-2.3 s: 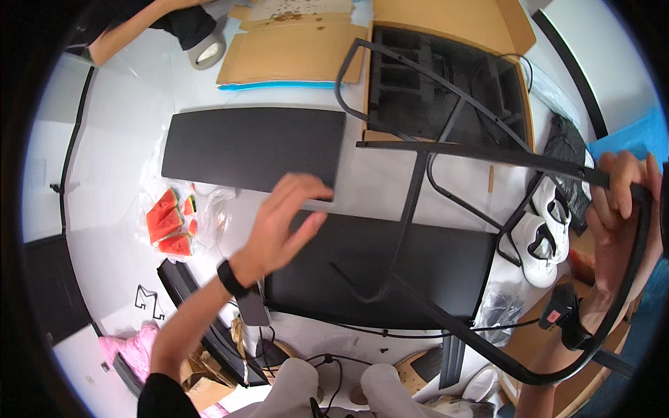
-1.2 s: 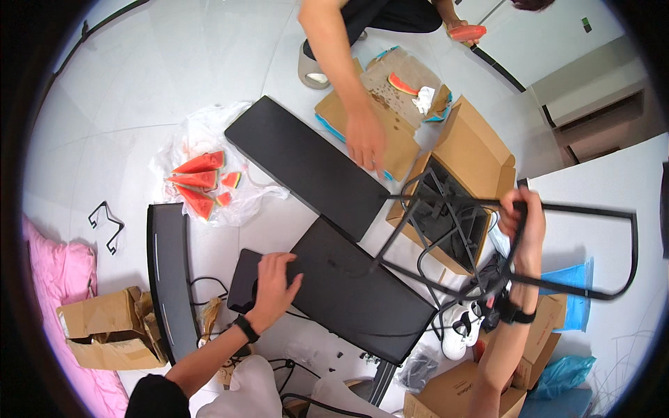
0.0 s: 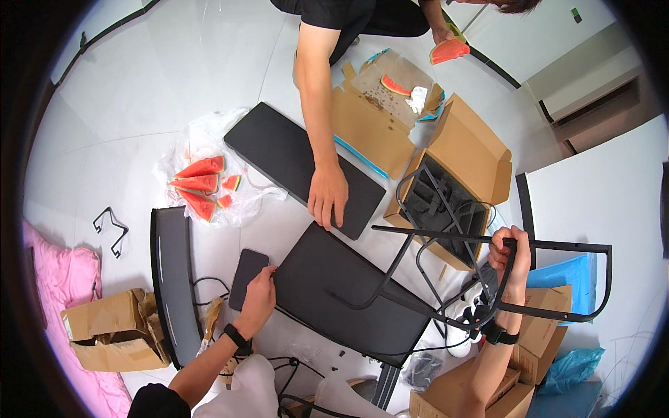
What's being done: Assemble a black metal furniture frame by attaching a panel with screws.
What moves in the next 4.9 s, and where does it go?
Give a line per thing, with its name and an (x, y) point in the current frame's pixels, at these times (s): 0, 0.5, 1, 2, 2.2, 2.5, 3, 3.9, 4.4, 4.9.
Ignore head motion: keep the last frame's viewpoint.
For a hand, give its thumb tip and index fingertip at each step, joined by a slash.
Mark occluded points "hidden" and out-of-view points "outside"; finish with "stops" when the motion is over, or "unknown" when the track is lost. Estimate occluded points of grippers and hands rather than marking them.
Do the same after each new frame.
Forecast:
black metal side frame: (505, 277) (507, 285) (538, 240) (490, 203) (479, 190) (479, 183) (483, 170) stops
wide black shelf panel: (350, 293) (350, 293) (352, 293) (346, 303) (345, 311) (347, 311) stops
left hand: (273, 277)/(275, 268) (272, 273)/(274, 268) (274, 272)/(274, 267) (273, 296)/(271, 290) (270, 312)/(268, 305) (271, 312)/(268, 306) (269, 315)/(266, 308) (268, 317)/(266, 310) (273, 314)/(270, 306) (274, 314)/(270, 308)
right hand: (517, 225)/(501, 247) (523, 231)/(508, 251) (578, 207)/(537, 180) (409, 253)/(414, 255) (384, 250)/(391, 263) (368, 254)/(377, 267) (365, 252)/(374, 263) (366, 264)/(372, 272) (441, 313)/(438, 319) (428, 341)/(428, 345)

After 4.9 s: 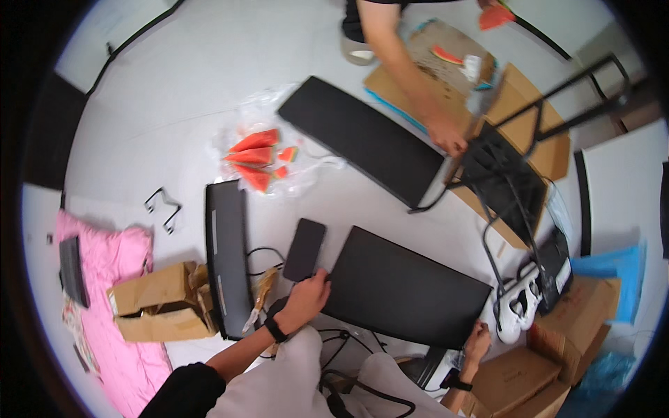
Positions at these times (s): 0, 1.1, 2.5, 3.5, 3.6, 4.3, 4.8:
wide black shelf panel: (403, 289) (407, 283) (402, 302) (388, 273) (389, 279) (392, 254) (394, 252)
left hand: (329, 284)/(326, 278) (319, 269)/(317, 264) (290, 246)/(284, 236) (311, 229)/(316, 222) (310, 234)/(310, 226) (305, 220)/(310, 205) (316, 223)/(320, 201)
right hand: (480, 322)/(479, 326) (483, 312)/(481, 319) (504, 332)/(504, 330) (499, 315)/(501, 308) (503, 320)/(505, 313) (477, 302)/(483, 290) (468, 303)/(475, 288)

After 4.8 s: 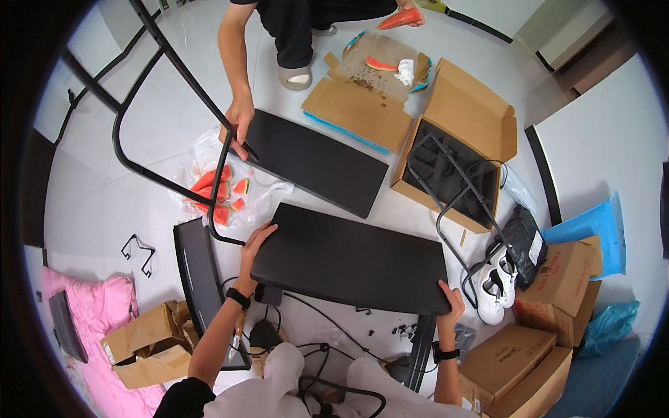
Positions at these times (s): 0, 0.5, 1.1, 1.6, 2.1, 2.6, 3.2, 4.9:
black metal side frame: (138, 84) (138, 84) (177, 161) (175, 156) (193, 148) (231, 154) (301, 106) (396, 216)
wide black shelf panel: (353, 261) (354, 261) (358, 253) (356, 250) (360, 250) (370, 240) (379, 237) (334, 241)
left hand: (275, 247)/(275, 226) (267, 266)/(266, 247) (273, 286)/(267, 266) (268, 279)/(263, 260) (268, 279)/(266, 260) (282, 272)/(281, 257) (284, 273)/(280, 264) (286, 278)/(299, 282)
right hand: (441, 296)/(443, 281) (439, 292)/(445, 276) (442, 283)/(448, 265) (441, 281)/(448, 262) (443, 276)/(453, 260) (450, 277)/(456, 264) (458, 267)/(459, 265) (303, 141)/(317, 152)

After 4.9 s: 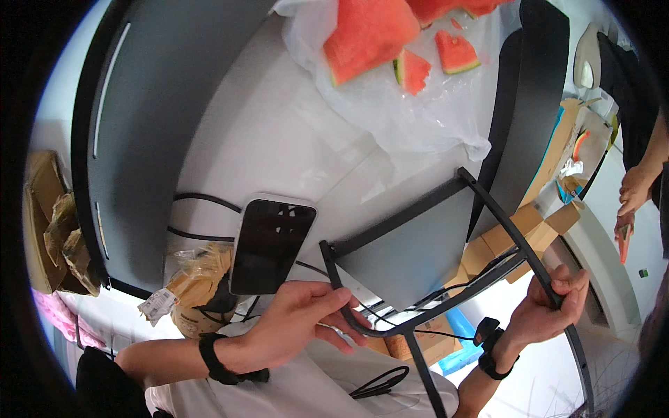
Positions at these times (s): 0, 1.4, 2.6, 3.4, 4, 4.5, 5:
black metal side frame: (470, 293) (493, 274) (535, 332) (518, 341) (522, 331) (529, 332) (527, 335)
wide black shelf panel: (410, 256) (410, 256) (410, 256) (410, 256) (410, 256) (410, 256) (429, 257)
left hand: (346, 287)/(361, 307) (353, 282)/(365, 300) (356, 270)/(366, 291) (333, 250)/(343, 243) (328, 241)/(333, 238) (363, 318)/(377, 291) (413, 237)/(403, 194)
right hand: (580, 286)/(560, 291) (574, 277)/(555, 284) (565, 262)/(550, 271) (554, 255)/(538, 260) (557, 242)/(541, 252) stops

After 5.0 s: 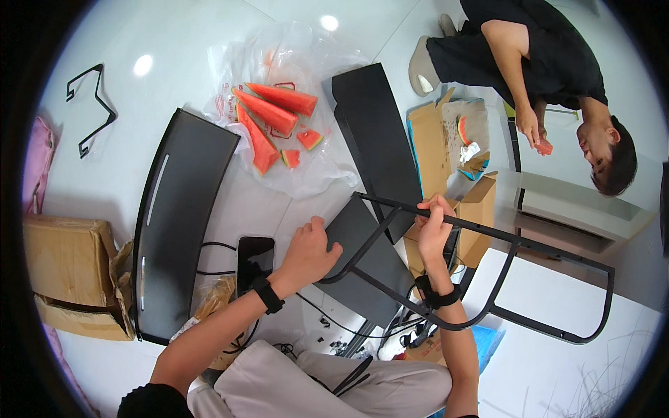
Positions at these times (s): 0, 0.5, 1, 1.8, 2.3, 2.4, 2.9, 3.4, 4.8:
left hand: (336, 244)/(320, 224) (335, 247)/(321, 233) (339, 250)/(324, 238) (340, 251)/(328, 235) (341, 250)/(328, 234) (341, 250)/(327, 234) (343, 251)/(331, 235) (342, 251)/(330, 234) (333, 243)/(326, 232)

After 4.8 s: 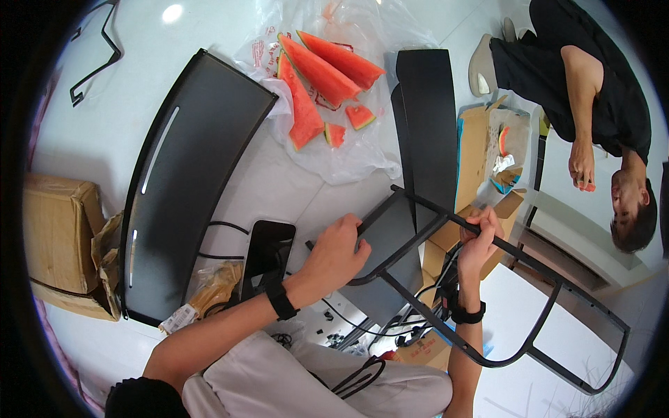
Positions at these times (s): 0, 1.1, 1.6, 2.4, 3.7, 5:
black metal side frame: (489, 295) (497, 316) (503, 410) (487, 414) (486, 394) (482, 384)
wide black shelf panel: (389, 259) (402, 276) (446, 371) (463, 393) (482, 403) (480, 405)
left hand: (362, 240)/(355, 225) (386, 254)/(380, 245) (452, 375)/(441, 370) (467, 408)/(450, 411) (494, 405)/(474, 411) (498, 401)/(479, 406)
right hand: (485, 218)/(475, 228) (495, 245)/(483, 255) (540, 371)/(524, 374) (530, 391)/(517, 398) (531, 373)/(523, 378) (526, 363)/(520, 366)

